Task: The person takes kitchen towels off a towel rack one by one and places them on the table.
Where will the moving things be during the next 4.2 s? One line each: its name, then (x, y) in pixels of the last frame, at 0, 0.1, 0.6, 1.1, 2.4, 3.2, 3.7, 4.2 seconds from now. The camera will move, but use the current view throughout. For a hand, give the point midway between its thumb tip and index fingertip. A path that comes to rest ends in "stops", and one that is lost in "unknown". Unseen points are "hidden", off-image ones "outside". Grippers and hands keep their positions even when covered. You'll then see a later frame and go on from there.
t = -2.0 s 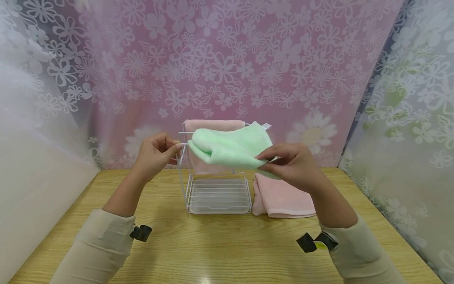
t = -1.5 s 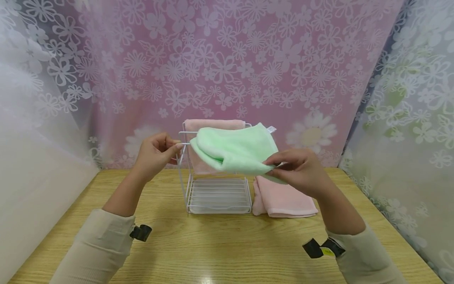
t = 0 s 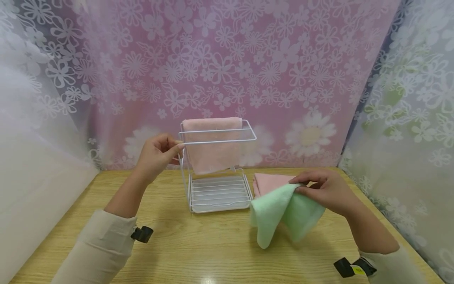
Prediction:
light green towel: (285, 211) (290, 211) (305, 211) (326, 210) (349, 211) (351, 204) (350, 200) (355, 196)
right hand: (298, 185) (302, 186) (318, 186) (339, 185) (363, 185) (362, 176) (359, 171) (363, 168)

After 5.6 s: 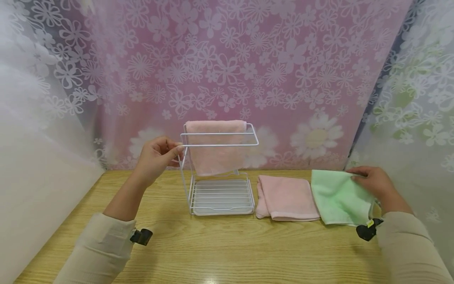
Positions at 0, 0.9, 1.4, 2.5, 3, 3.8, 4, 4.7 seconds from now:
light green towel: (342, 198) (331, 202) stops
right hand: (352, 173) (347, 172) (339, 172) (316, 167) (308, 165) (292, 153) (288, 150) (272, 139)

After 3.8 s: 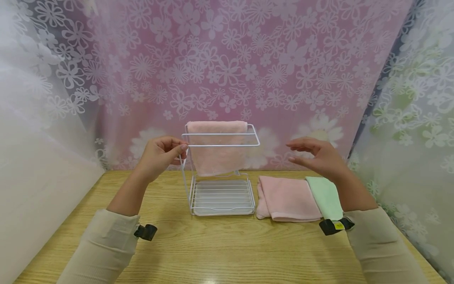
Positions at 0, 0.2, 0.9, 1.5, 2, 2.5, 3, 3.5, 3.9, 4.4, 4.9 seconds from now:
right hand: (293, 153) (288, 151) (273, 140) (260, 133) (252, 131) (245, 126) (236, 122) (228, 125) (224, 128) stops

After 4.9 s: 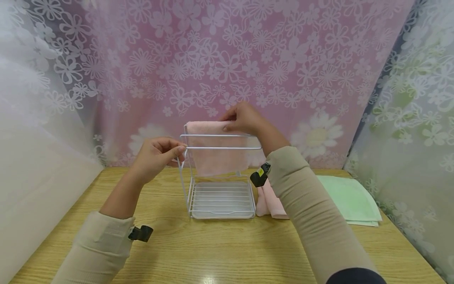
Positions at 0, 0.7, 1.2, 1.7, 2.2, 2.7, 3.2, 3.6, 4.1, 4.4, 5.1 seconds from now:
pink towel: (219, 148) (220, 142) (220, 140) (222, 137) (224, 136) (225, 135) (228, 131) (229, 131) (232, 132) (234, 132) (238, 132)
right hand: (226, 126) (229, 119) (231, 116) (235, 116) (240, 120) (244, 122) (250, 123) (255, 126) (260, 128) (264, 128) (270, 131)

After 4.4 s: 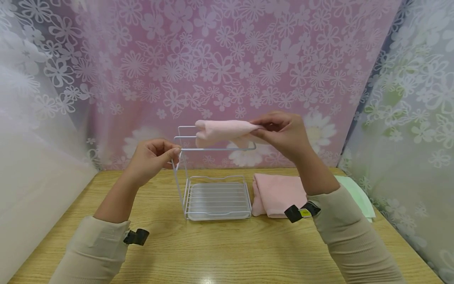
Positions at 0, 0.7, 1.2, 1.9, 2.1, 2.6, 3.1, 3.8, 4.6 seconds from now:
pink towel: (226, 133) (231, 133) (235, 134) (239, 135) (240, 136) (243, 137) (248, 139) (259, 143) (276, 147)
right hand: (258, 129) (264, 131) (270, 133) (277, 136) (279, 138) (284, 140) (293, 140) (308, 145) (327, 148)

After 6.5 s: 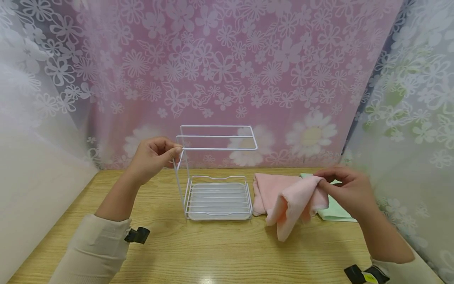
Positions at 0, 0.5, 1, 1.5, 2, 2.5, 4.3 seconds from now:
pink towel: (296, 203) (288, 211) (291, 214) (306, 218) (318, 225) (326, 227) hidden
left hand: (186, 152) (186, 152) (186, 152) (186, 153) (186, 152) (186, 153) (170, 169)
right hand: (320, 178) (313, 185) (314, 195) (336, 206) (349, 217) (357, 224) unknown

